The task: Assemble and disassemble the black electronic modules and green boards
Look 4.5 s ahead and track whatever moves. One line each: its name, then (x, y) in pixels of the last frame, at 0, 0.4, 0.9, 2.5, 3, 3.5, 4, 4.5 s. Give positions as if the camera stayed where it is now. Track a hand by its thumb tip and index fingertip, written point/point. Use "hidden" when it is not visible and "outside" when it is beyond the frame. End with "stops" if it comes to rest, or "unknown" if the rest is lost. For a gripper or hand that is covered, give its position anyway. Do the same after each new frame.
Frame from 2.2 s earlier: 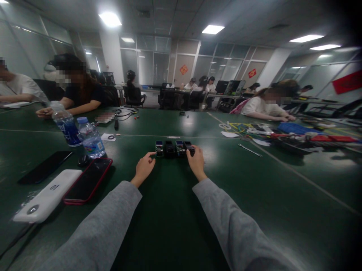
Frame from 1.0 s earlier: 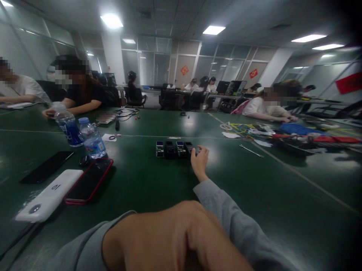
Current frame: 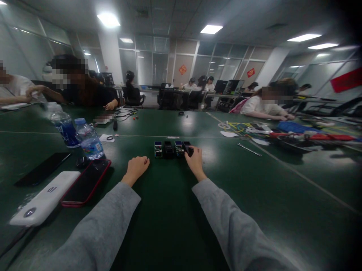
right hand: (186, 152)/(190, 147) (193, 149)/(194, 148) (191, 151)/(195, 147) unknown

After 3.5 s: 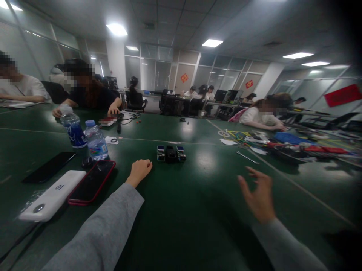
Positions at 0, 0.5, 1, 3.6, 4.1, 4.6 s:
right hand: (245, 177)/(249, 168) (181, 160)/(179, 155) (188, 157)/(186, 154) unknown

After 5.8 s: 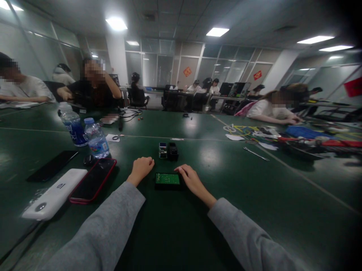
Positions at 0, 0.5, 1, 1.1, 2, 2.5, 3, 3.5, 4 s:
right hand: (180, 167)/(176, 171) (180, 167)/(176, 171) (180, 167)/(175, 171) (180, 167)/(175, 171) (180, 167)/(175, 171) (175, 158)/(176, 149) (176, 159)/(177, 153) (184, 154)/(185, 153) (184, 153)/(183, 153)

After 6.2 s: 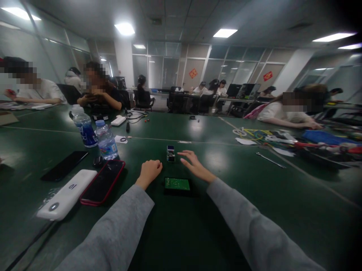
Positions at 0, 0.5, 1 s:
open circuit module with small screen: (171, 154) (182, 158) (181, 159)
right hand: (181, 159)/(177, 154) (183, 163)/(186, 157) (187, 159)/(186, 158)

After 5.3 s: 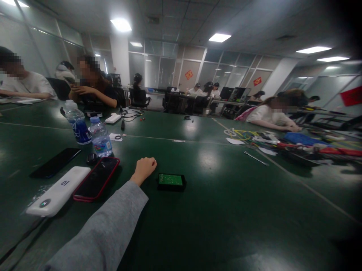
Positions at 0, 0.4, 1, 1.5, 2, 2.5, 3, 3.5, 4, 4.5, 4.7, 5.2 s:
green board in black case: hidden (282, 199) (167, 157) (169, 157) (168, 156) (170, 156) (169, 156) (168, 156) (168, 156) (169, 156) (168, 156) (166, 157)
left hand: (156, 161)/(153, 166) (156, 161)/(153, 166) (156, 161)/(153, 165) (158, 160)/(155, 165) (160, 161)/(161, 150) (161, 163)/(166, 153) (162, 164)/(167, 157) (164, 164)/(167, 157) (162, 164)/(167, 156) (162, 163)/(166, 156) (161, 164)/(166, 156) (167, 161)/(162, 157)

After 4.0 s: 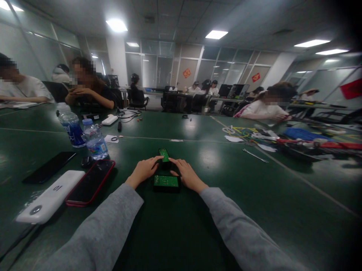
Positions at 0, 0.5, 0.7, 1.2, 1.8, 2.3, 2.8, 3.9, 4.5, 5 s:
left hand: (158, 165)/(163, 157) (157, 164)/(162, 157) (157, 165)/(162, 157) (162, 162)/(158, 158) (160, 160)/(156, 157) (155, 158)/(155, 157) (154, 160)/(154, 155) (155, 161)/(155, 151) (156, 164)/(159, 158) (157, 165)/(160, 159)

